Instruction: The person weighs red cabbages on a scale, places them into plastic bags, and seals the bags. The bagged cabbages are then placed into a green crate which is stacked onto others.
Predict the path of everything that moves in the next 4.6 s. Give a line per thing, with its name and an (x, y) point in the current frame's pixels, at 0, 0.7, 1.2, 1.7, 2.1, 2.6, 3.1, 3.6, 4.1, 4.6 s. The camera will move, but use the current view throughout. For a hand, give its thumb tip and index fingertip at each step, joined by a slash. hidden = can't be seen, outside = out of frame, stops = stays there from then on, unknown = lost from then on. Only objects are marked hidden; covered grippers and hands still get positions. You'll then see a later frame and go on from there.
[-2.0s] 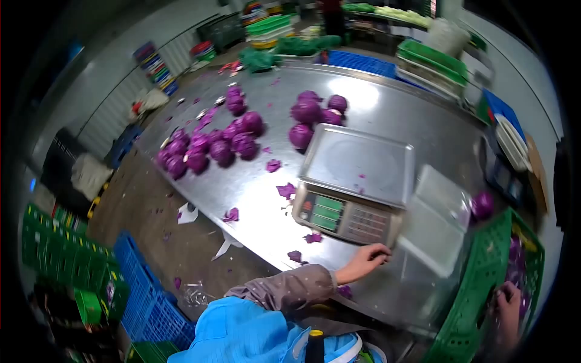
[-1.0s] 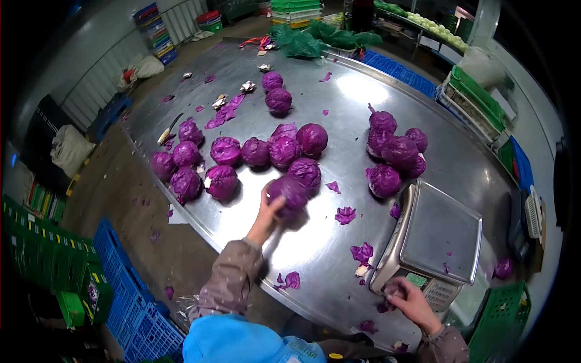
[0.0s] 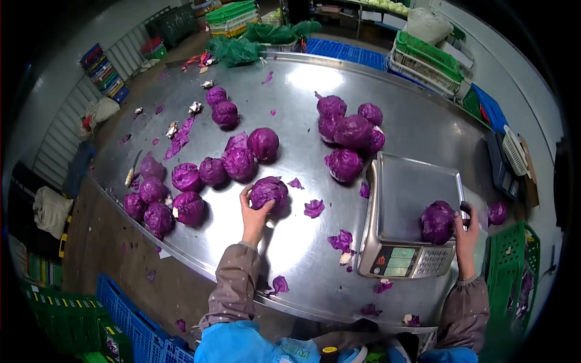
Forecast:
red cabbage: (438, 222) (438, 222) (438, 222) (438, 222) (438, 222) (438, 222) (438, 222) (438, 222) (442, 218) (445, 329)
red cabbage: (270, 195) (401, 267) (459, 305) (460, 330) (455, 326) (466, 295) (475, 286) (467, 288) stops
clear plastic bag: hidden hidden hidden hidden (459, 246) (475, 277) (459, 295) (462, 297) (462, 294) (460, 300)
left hand: (273, 201)/(253, 187) (400, 298)/(394, 252) (436, 302)/(440, 293) (460, 256)/(462, 253) (464, 263)/(465, 261) (476, 317)/(482, 314) (441, 317)/(445, 312) (447, 316)/(452, 309) (441, 324)/(449, 312) (459, 302)/(449, 305)
right hand: (457, 215)/(462, 204) (437, 258)/(412, 248) (483, 309)/(465, 293) (479, 332)/(469, 320) (477, 324)/(463, 317) (471, 295)/(484, 286) (473, 289)/(485, 286) (452, 336)/(455, 323) (442, 233)/(459, 211) (458, 334)/(458, 319)

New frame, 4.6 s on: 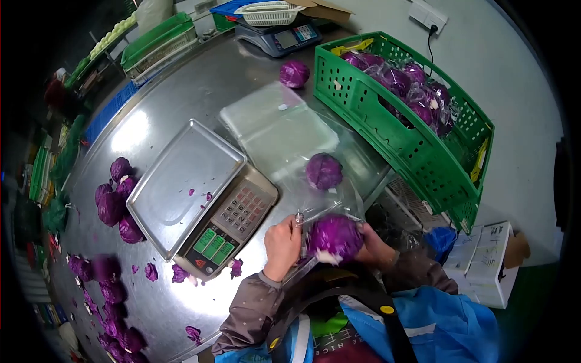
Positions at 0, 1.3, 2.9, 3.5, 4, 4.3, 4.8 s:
red cabbage: (335, 240) (200, 154) (183, 200) (183, 200) (162, 206) (221, 239) (292, 254)
red cabbage: (324, 172) (324, 172) (324, 172) (324, 172) (194, 164) (284, 218) (315, 222)
clear plastic bag: (325, 192) (203, 159) (202, 194) (202, 194) (173, 188) (230, 214) (300, 240)
left hand: (300, 218)/(298, 226) (215, 220)/(225, 231) (177, 283)/(178, 275) (213, 241)/(166, 241) (126, 249)/(130, 224) (138, 238)/(163, 228) (253, 266)/(271, 267)
right hand: (348, 238)/(331, 222) (186, 170)/(205, 141) (362, 244)/(361, 242) (209, 185)/(175, 192) (161, 144)/(165, 148) (235, 143)/(239, 157) (314, 218)/(314, 220)

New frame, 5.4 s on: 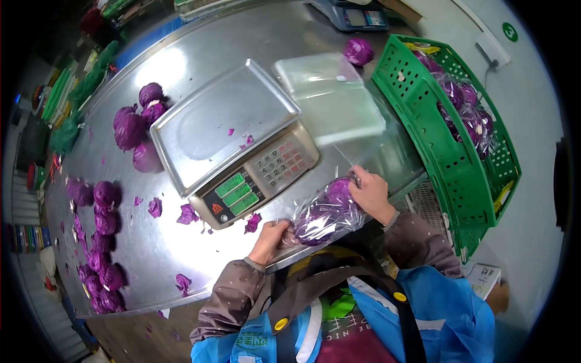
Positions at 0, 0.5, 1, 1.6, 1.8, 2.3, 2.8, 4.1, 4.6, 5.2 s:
red cabbage: (314, 223) (312, 219) (451, 137) (495, 142) (492, 159) (499, 151) hidden hidden hidden hidden
red cabbage: (344, 197) (335, 194) (484, 148) (501, 168) (490, 181) stops
clear plastic bag: (327, 212) (321, 208) (457, 136) (496, 152) (487, 169) (494, 165) hidden hidden hidden hidden
red cabbage: (112, 277) (112, 277) (112, 277) (112, 277) (112, 277) (112, 277) (112, 277) (109, 283) (129, 212) (209, 144)
left hand: (286, 224)/(286, 225) (320, 239)/(312, 200) (468, 112)/(449, 109) (507, 135)/(498, 131) (503, 153)/(494, 145) (499, 152)/(498, 138) (429, 105)/(429, 98) (104, 285)/(105, 286) (120, 256)/(122, 220) (107, 261)/(87, 249)
right hand: (353, 182)/(352, 172) (348, 181)/(342, 172) (503, 176)/(511, 132) (507, 168)/(507, 168) (500, 175)/(502, 174) (501, 166)/(507, 142) (496, 147)/(498, 140) (258, 172)/(249, 153) (130, 201)/(137, 179) (206, 124)/(220, 119)

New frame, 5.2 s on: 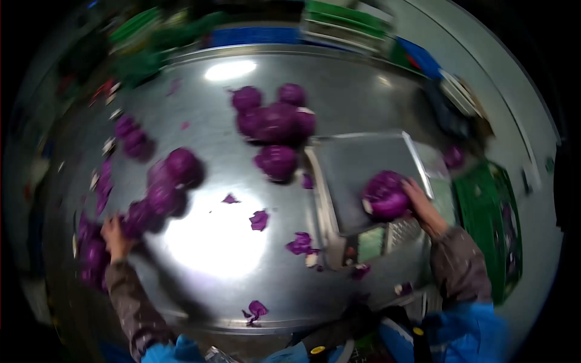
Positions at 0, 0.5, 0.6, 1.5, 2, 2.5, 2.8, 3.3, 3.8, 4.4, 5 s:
red cabbage: (387, 195) (387, 195) (387, 195) (387, 195) (387, 195) (387, 195) (387, 195) (387, 195) (387, 195) (387, 196) (446, 268)
red cabbage: (118, 229) (120, 256) (132, 260) (457, 273) (463, 278) (483, 244) (466, 249) (472, 249) (455, 238) stops
clear plastic bag: hidden hidden hidden hidden (431, 196) (449, 216) (451, 232) (444, 244) (435, 248) (443, 237) (444, 246)
left hand: (134, 239)/(113, 212) (114, 256)/(107, 257) (119, 266)/(123, 258) (440, 236)/(439, 230) (436, 197)/(439, 193) (460, 228)/(458, 229) (465, 269)/(473, 265) (435, 269)/(434, 267) (444, 284)/(442, 283) (436, 281)/(434, 280) (436, 276)/(434, 267)
right hand: (406, 182)/(399, 179) (410, 228)/(408, 228) (408, 237)/(406, 237) (455, 275)/(446, 264) (461, 280)/(449, 277) (478, 251)/(469, 238) (462, 250)/(457, 242) (470, 254)/(461, 247) (450, 244)/(453, 241) (408, 219)/(415, 195) (476, 262)/(457, 246)

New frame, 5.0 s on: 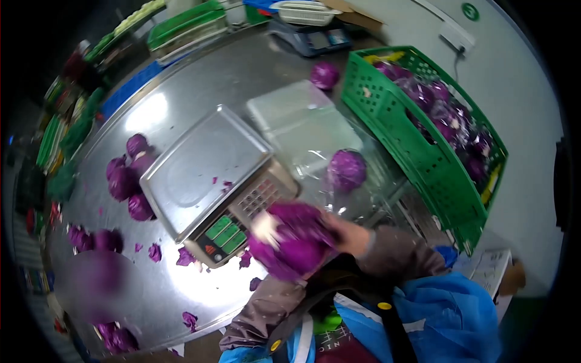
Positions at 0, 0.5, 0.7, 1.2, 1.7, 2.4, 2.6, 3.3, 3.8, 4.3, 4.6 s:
red cabbage: (290, 240) (360, 211) (361, 208) (351, 210) (360, 175) (341, 187) (330, 191) (327, 192) (327, 192) (327, 178) (314, 232)
red cabbage: (347, 170) (347, 170) (347, 170) (347, 170) (371, 150) (351, 158) (345, 162) (344, 163) (344, 163) (348, 163) (357, 233)
clear plastic bag: (343, 186) (348, 183) (344, 185) (339, 190) (361, 164) (342, 182) (338, 189) (342, 195) (346, 194) (342, 174) (334, 199)
left hand: (330, 234)/(324, 224) (347, 219)/(339, 225) (351, 228)/(342, 236) (360, 230)/(352, 237) (389, 186)/(375, 195) (354, 221)/(347, 234) (334, 239)/(332, 250) (320, 241)/(329, 247) (299, 239)/(296, 221) (307, 197)/(317, 190) (251, 181)/(270, 185)
right hand: (312, 224)/(290, 204) (377, 199)/(368, 196) (375, 189)/(362, 193) (362, 194)/(356, 193) (381, 174)/(365, 174) (341, 207)/(361, 171) (335, 213)/(350, 179) (331, 257)/(332, 249) (422, 269)/(418, 249) (378, 173)/(378, 168) (393, 155)/(384, 162)

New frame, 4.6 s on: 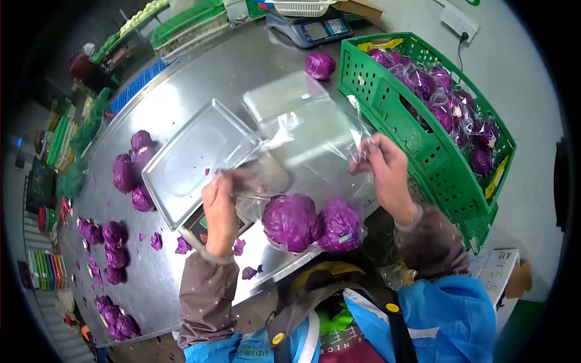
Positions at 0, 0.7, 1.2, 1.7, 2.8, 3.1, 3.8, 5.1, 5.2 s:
red cabbage: (291, 221) (291, 241) (291, 244) (298, 225) (487, 130) hidden hidden hidden hidden
red cabbage: (340, 225) (311, 208) (309, 210) (327, 189) (477, 163) hidden hidden hidden hidden
clear plastic bag: (310, 189) (299, 227) (299, 228) (317, 206) (482, 144) hidden hidden hidden hidden
red cabbage: (115, 274) (115, 274) (115, 274) (115, 274) (115, 274) (115, 274) (112, 276) (192, 171) (196, 168)
red cabbage: (116, 256) (116, 256) (116, 256) (116, 256) (116, 256) (116, 256) (116, 256) (109, 264) (104, 254)
left hand: (224, 171)/(246, 174) (257, 244)/(271, 251) (268, 245)/(252, 227) (283, 207)/(282, 190) (481, 132)/(473, 119) (410, 118)/(408, 111) (106, 273)/(108, 286) (104, 263)/(101, 267) (101, 257)/(94, 255)
right hand: (369, 141)/(360, 149) (311, 200)/(321, 193) (312, 198)/(308, 183) (345, 173)/(340, 155) (490, 143)/(495, 136) (487, 126)/(488, 113) (258, 198)/(257, 187) (181, 175)/(188, 149) (185, 173)/(193, 147)

